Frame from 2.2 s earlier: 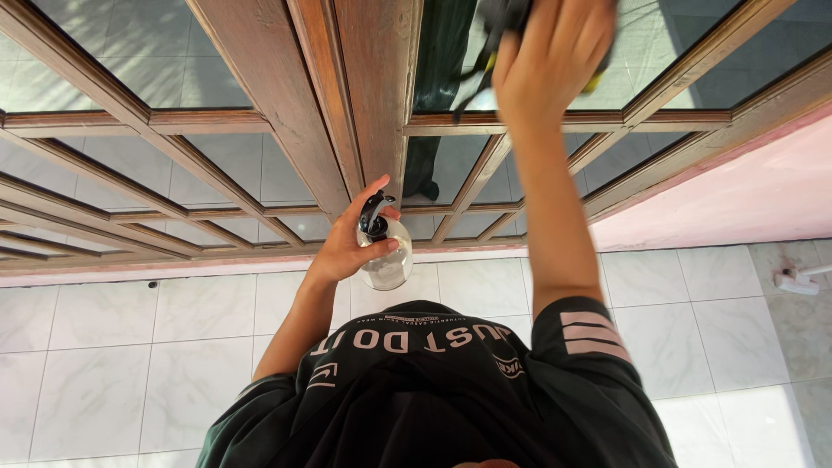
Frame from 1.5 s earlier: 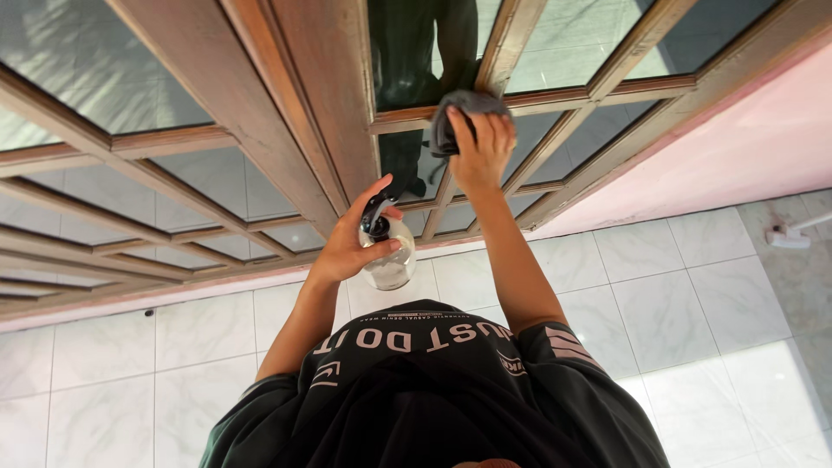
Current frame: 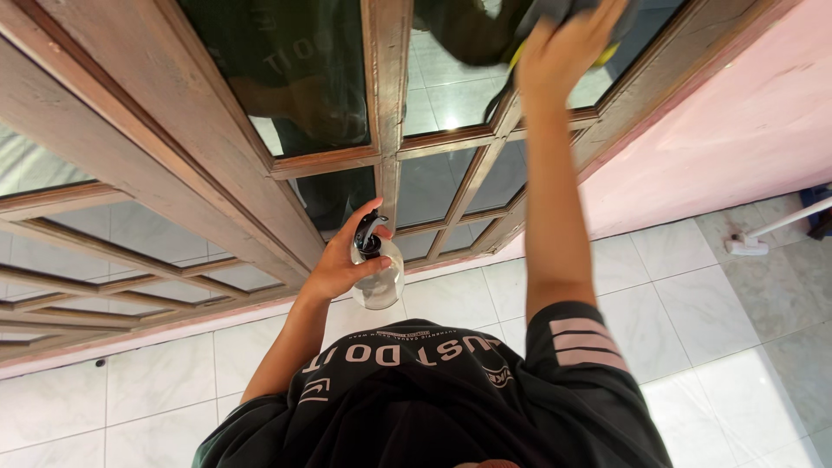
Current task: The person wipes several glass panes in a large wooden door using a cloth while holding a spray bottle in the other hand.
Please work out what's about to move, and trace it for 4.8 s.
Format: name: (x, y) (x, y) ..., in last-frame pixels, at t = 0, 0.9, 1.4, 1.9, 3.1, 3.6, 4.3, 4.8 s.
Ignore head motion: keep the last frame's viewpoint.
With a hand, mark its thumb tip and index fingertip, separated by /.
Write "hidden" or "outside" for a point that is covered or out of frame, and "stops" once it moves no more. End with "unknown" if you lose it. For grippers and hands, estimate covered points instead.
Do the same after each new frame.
clear spray bottle with black trigger: (376, 266) (353, 266) (350, 263) (355, 269) (358, 270) (348, 267) (338, 265) (337, 264)
gray and yellow cleaning cloth: (566, 23) (554, 120) (557, 88) (561, 49) (598, 55) (532, 114) (540, 33) (507, 130)
left hand: (390, 265)/(380, 201) (365, 266)/(352, 200) (363, 265)/(348, 198) (370, 269)/(360, 203) (373, 269)/(358, 204) (362, 267)/(349, 201) (352, 264)/(339, 199) (352, 263)/(334, 199)
right hand: (556, 16)/outside (545, 124)/(561, 98) unknown

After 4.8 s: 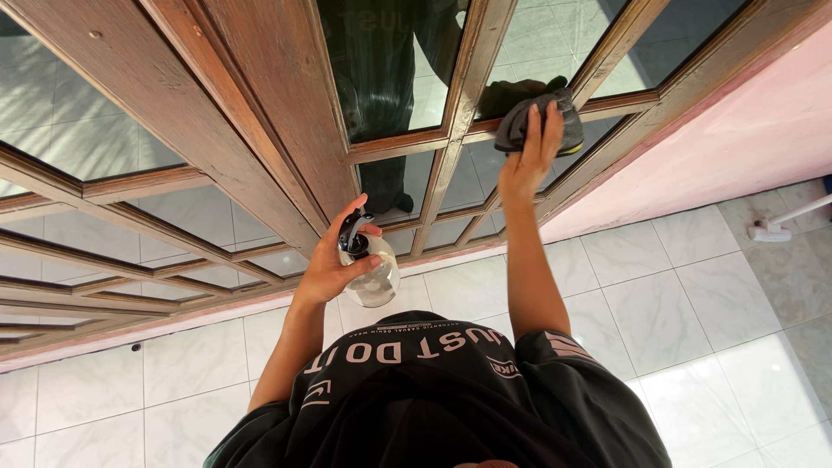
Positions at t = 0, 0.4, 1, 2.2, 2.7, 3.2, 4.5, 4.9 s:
clear spray bottle with black trigger: (367, 264) (368, 269) (370, 267) (360, 257) (350, 228) (359, 221) (346, 251) (358, 248)
gray and yellow cleaning cloth: (538, 125) (630, 27) (527, 128) hidden outside outside (445, 149) (393, 155)
left hand: (381, 263)/(363, 198) (381, 267)/(360, 203) (381, 265)/(355, 203) (367, 250)/(330, 196) (359, 225)/(321, 171) (371, 216)/(338, 161) (355, 246)/(332, 196) (363, 242)/(339, 195)
right hand: (525, 141)/(533, 107) (574, 23)/outside (519, 139)/(531, 112) unknown

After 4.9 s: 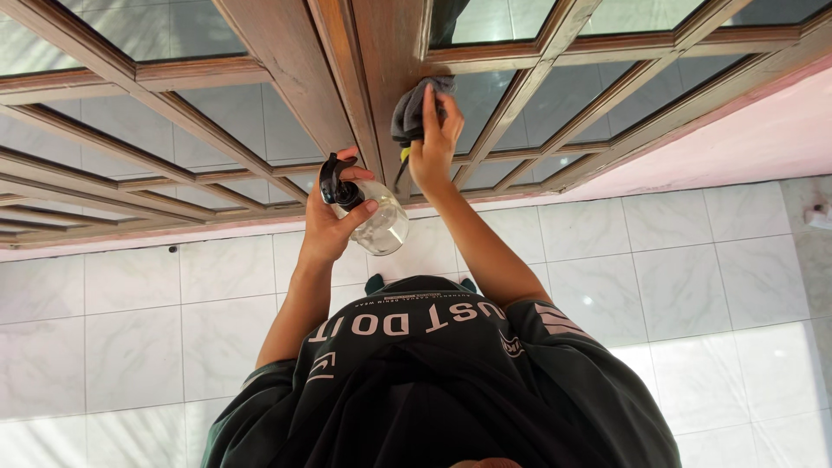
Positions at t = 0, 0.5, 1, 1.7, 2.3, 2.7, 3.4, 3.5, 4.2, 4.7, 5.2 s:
clear spray bottle with black trigger: (368, 212) (364, 209) (355, 200) (357, 196) (358, 198) (359, 199) (361, 203) stops
gray and yellow cleaning cloth: (420, 110) (437, 160) (492, 85) (524, 86) (495, 116) (513, 98) (478, 102) (465, 110) (447, 162) (553, 94) (520, 113)
right hand: (426, 135)/(427, 88) (439, 176)/(444, 146) (492, 82)/(518, 73) (505, 95)/(546, 78) (487, 120)/(516, 110) (498, 109)/(533, 90) (463, 110)/(496, 93) (457, 119)/(483, 102) (451, 168)/(445, 152) (547, 103)/(576, 83) (513, 127)/(539, 101)

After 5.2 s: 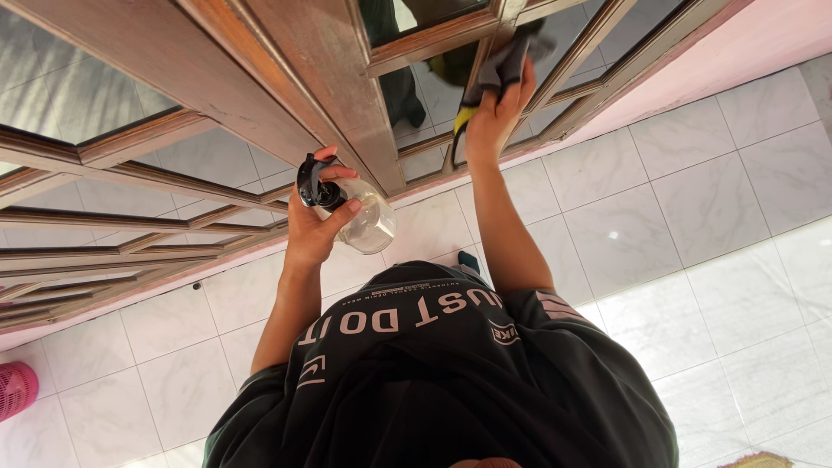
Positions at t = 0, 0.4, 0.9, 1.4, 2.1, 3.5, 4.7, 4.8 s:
clear spray bottle with black trigger: (354, 211) (349, 212) (355, 217) (358, 218) (345, 220) (344, 221) (354, 228) (353, 229)
gray and yellow cleaning cloth: (499, 75) (488, 124) (506, 57) (476, 105) (444, 76) (489, 120) (533, 42) (540, 68)
left hand: (359, 205)/(334, 150) (352, 209)/(324, 153) (357, 212)/(333, 157) (361, 212)/(335, 159) (349, 214)/(322, 162) (347, 216)/(318, 161) (356, 221)/(326, 171) (355, 222)/(323, 174)
right hand: (495, 92)/(517, 58) (502, 119)/(511, 109) (491, 84)/(524, 40) (463, 113)/(489, 91) (440, 94)/(450, 64) (498, 108)/(517, 98) (530, 42)/(555, 20) (532, 66)/(561, 57)

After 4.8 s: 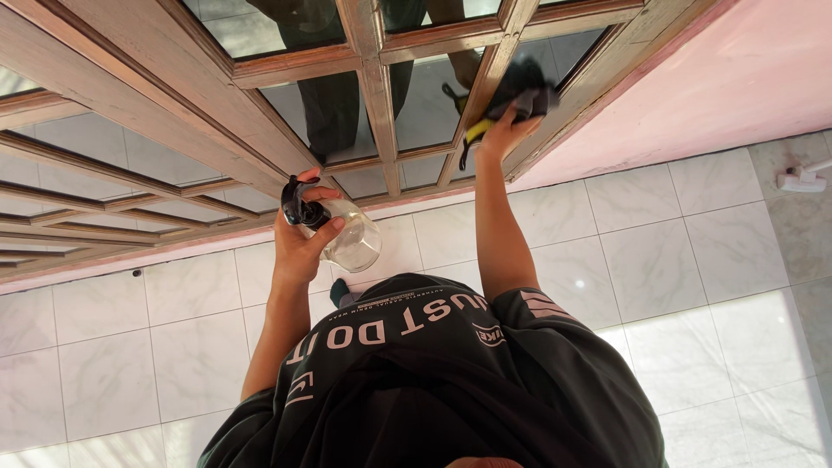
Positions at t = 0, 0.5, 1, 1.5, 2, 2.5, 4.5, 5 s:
clear spray bottle with black trigger: (339, 230) (345, 229) (345, 233) (350, 238) (341, 232) (326, 225) (320, 219) (317, 216)
gray and yellow cleaning cloth: (523, 107) (542, 57) (498, 140) (499, 104) (426, 79) (520, 74) hidden hidden
left hand: (343, 223)/(316, 173) (350, 222)/(324, 172) (351, 226)/(322, 180) (358, 228)/(328, 182) (349, 222)/(328, 176) (334, 218)/(314, 165) (332, 207)/(310, 157) (326, 207)/(306, 155)
right hand: (516, 103)/(542, 99) (531, 66)/(567, 47) (502, 130)/(516, 117) (496, 100)/(518, 80) (431, 113)/(438, 65) (520, 88)/(523, 66) unknown

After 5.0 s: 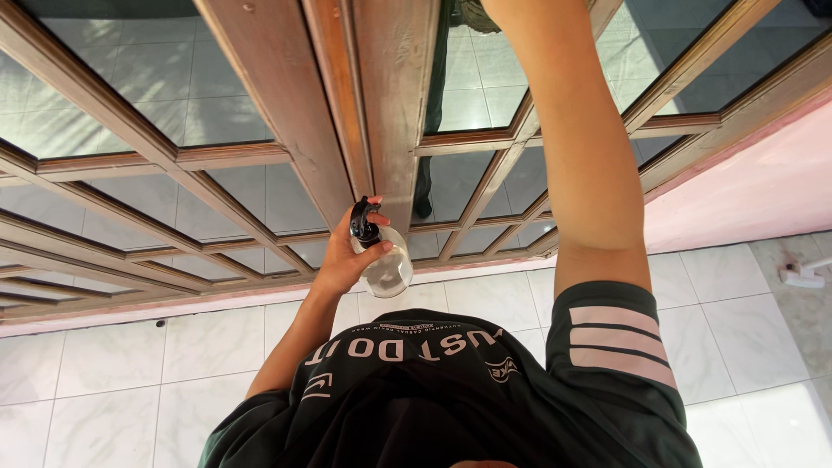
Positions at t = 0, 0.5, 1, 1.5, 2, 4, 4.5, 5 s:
clear spray bottle with black trigger: (381, 255) (370, 257) (364, 255) (364, 258) (369, 259) (336, 253) (331, 211) (330, 182)
gray and yellow cleaning cloth: hidden (478, 20) (450, 157) (455, 112) (464, 45) (480, 129) (527, 31) outside
left hand: (390, 247)/(379, 200) (378, 250)/(371, 203) (372, 248)/(365, 200) (373, 252)/(360, 205) (379, 250)/(366, 204) (344, 244)/(325, 201) (342, 201)/(319, 155) (340, 167)/(315, 116)

